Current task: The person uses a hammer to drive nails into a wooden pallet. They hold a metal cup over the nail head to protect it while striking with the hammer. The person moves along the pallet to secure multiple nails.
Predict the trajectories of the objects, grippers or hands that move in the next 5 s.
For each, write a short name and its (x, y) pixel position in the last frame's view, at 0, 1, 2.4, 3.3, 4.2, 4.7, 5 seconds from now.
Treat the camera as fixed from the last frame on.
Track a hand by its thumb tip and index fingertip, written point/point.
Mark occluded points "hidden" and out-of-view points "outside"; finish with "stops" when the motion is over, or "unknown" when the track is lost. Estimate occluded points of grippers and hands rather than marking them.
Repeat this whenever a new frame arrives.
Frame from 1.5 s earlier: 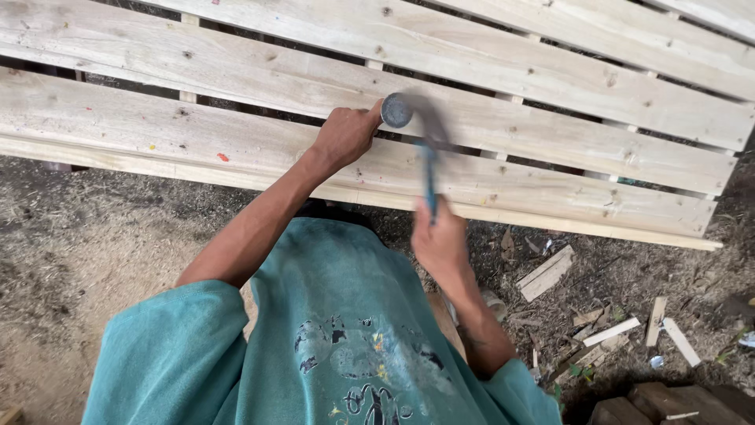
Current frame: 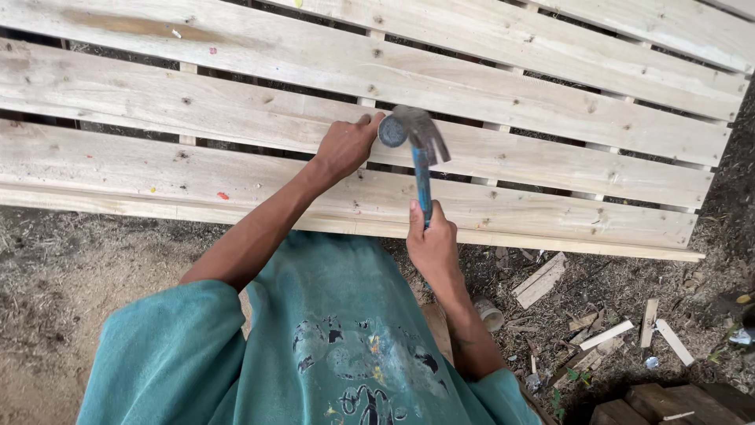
claw hammer with blue handle: (421, 168) (438, 178) (447, 157) (422, 165) (431, 147) (436, 128) (449, 118)
metal nail punch with round flared head: (390, 131) (352, 82) (356, 81) (396, 133) (367, 54) (403, 105) (330, 16)
left hand: (370, 134)/(378, 117) (371, 104)/(357, 120) (371, 100)/(364, 113) (366, 126)/(382, 117) (378, 75)/(368, 87) (373, 101)/(384, 87) (360, 30)/(357, 36)
right hand: (420, 207)/(419, 217) (425, 211)/(424, 230) (433, 187)/(429, 208) (412, 204)/(418, 220) (421, 172)/(420, 192) (428, 166)/(431, 182) (437, 145)/(436, 161)

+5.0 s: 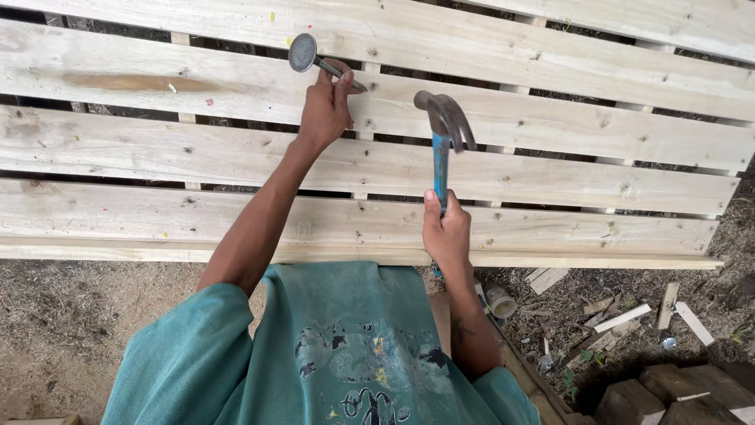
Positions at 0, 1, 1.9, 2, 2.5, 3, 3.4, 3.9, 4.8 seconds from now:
claw hammer with blue handle: (441, 163) (422, 139) (439, 146) (432, 148) (431, 147) (595, 150) (471, 78) (433, 80) (443, 30)
metal nail punch with round flared head: (316, 60) (362, 47) (323, 46) (332, 36) (345, 25) (388, 27) outside outside outside
left hand: (347, 73)/(346, 75) (372, 71)/(363, 81) (353, 55)/(352, 55) (362, 53)/(360, 53) (367, 37)/(368, 41) (377, 51)/(374, 49) outside outside outside
right hand: (429, 192)/(429, 204) (416, 173)/(416, 179) (429, 178)/(430, 196) (422, 175)/(426, 193) (420, 174)/(422, 194) (488, 146)/(478, 159) (454, 118)/(454, 140) (423, 111)/(427, 132) (421, 60)/(424, 85)

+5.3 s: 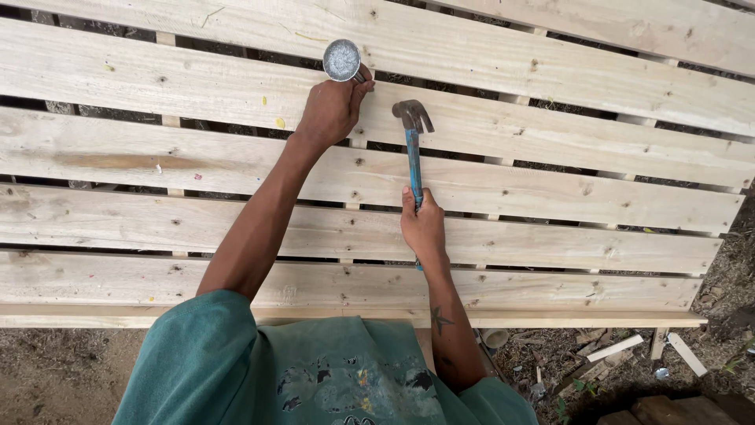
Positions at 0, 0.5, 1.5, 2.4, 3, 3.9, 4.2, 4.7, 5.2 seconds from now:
claw hammer with blue handle: (414, 162) (416, 163) (474, 290) (447, 198) (498, 171) (416, 109) (417, 108) (453, 95) (438, 106)
metal nail punch with round flared head: (344, 64) (353, 71) (393, 97) (370, 80) (349, 59) (346, 14) (353, 14) (396, 44) outside
left hand: (368, 82)/(365, 81) (365, 91)/(362, 93) (356, 109)/(375, 79) (361, 103)/(362, 101) (360, 76)/(366, 65) (368, 41)/(357, 60) (368, 43)/(358, 63) (364, 68)/(376, 34) outside
right hand: (405, 185)/(409, 202) (405, 192)/(410, 214) (421, 268)/(421, 275) (424, 238)/(424, 247) (456, 197)/(449, 205) (405, 136)/(406, 157) (408, 135)/(410, 161) (435, 145)/(438, 163) (428, 139)/(431, 164)

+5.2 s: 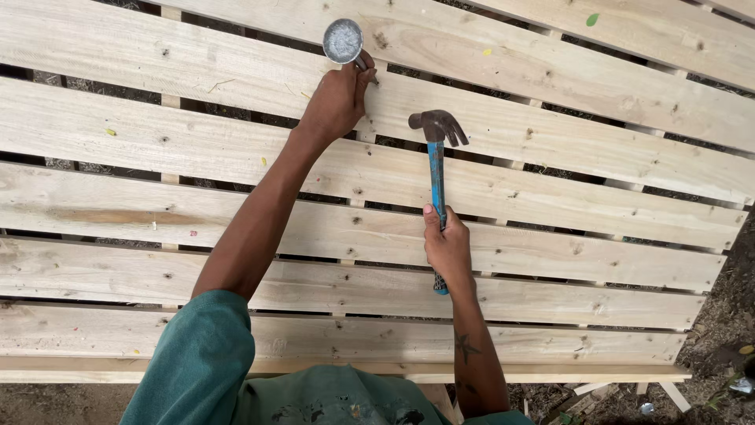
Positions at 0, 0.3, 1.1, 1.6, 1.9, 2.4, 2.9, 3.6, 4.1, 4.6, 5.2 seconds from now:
claw hammer with blue handle: (436, 177) (433, 177) (463, 159) (437, 159) (468, 138) (491, 101) (448, 105) (459, 14) (448, 77) (453, 78) outside
metal nail punch with round flared head: (346, 45) (360, 46) (327, 25) outside (392, 0) outside outside outside outside outside outside
left hand: (370, 70)/(367, 70) (374, 74)/(373, 77) (362, 47)/(359, 43) (383, 30)/(377, 29) (391, 37)/(385, 25) (387, 21)/(382, 15) outside outside outside outside outside
right hand: (425, 208)/(428, 231) (420, 204)/(422, 226) (443, 194)/(443, 217) (427, 188)/(427, 213) (450, 180)/(447, 203) (461, 140)/(457, 167) (436, 132)/(436, 163) (460, 58)/(458, 88) (437, 106)/(436, 138) (441, 106)/(443, 140) (461, 32)/(464, 77)

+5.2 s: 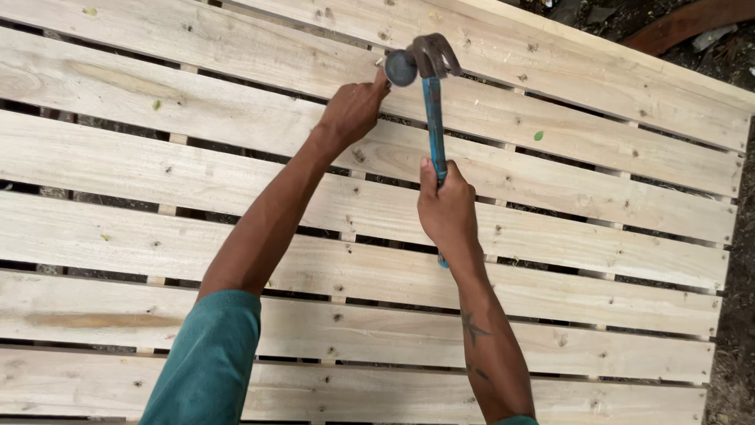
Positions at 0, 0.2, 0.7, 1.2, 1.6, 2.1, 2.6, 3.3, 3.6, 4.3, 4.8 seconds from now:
claw hammer with blue handle: (435, 128) (473, 137) (420, 163) (419, 162) (476, 98) (482, 137) (482, 367) outside outside outside outside
metal nail punch with round flared head: (399, 68) (357, 46) (356, 17) (360, 12) (387, 23) (376, 14) (318, 305) outside outside outside outside
left hand: (376, 100)/(381, 72) (370, 81)/(365, 64) (373, 46)/(370, 38) (376, 46)/(373, 34) (384, 56)/(381, 45) (379, 51)/(375, 33) (359, 308)/(352, 307) outside outside outside outside
right hand: (418, 163)/(424, 195) (446, 179)/(444, 208) (410, 182)/(413, 211) (411, 183)/(413, 210) (452, 150)/(447, 177) (459, 191)/(455, 212) (464, 403)/outside outside outside outside outside

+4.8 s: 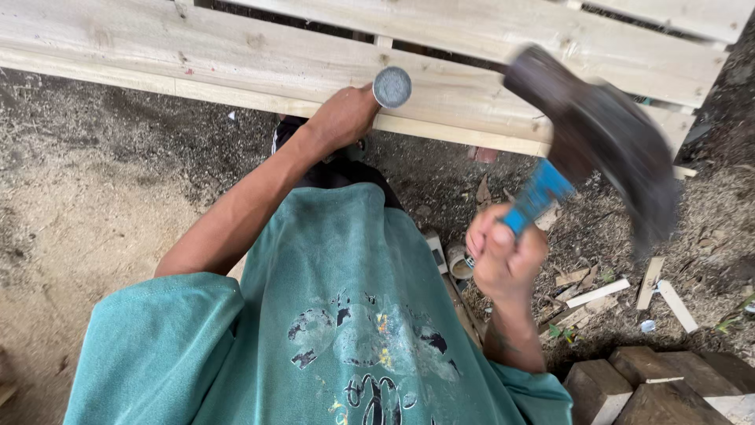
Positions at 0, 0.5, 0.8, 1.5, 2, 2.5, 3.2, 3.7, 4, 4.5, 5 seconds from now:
claw hammer with blue handle: (549, 183) (473, 159) (443, 161) (481, 154) (461, 149) (431, 153) (436, 124) (442, 144) (435, 141) stops
metal nail punch with round flared head: (390, 87) (338, 50) (344, 39) (375, 86) (326, 43) (354, 35) (400, 59) outside outside outside outside
left hand: (371, 106)/(375, 100) (371, 79)/(370, 75) (373, 72)/(370, 67) (373, 108)/(373, 108) (364, 65)/(364, 63) (377, 54)/(378, 50) (381, 71)/(393, 52) outside outside (390, 7)/(390, 1) outside
right hand: (493, 231)/(477, 230) (460, 199)/(458, 210) (435, 187)/(439, 207) (460, 201)/(461, 211) (447, 186)/(449, 200) (423, 178)/(429, 198) (432, 175)/(436, 193) (431, 160)/(431, 179) (422, 158)/(423, 179) stops

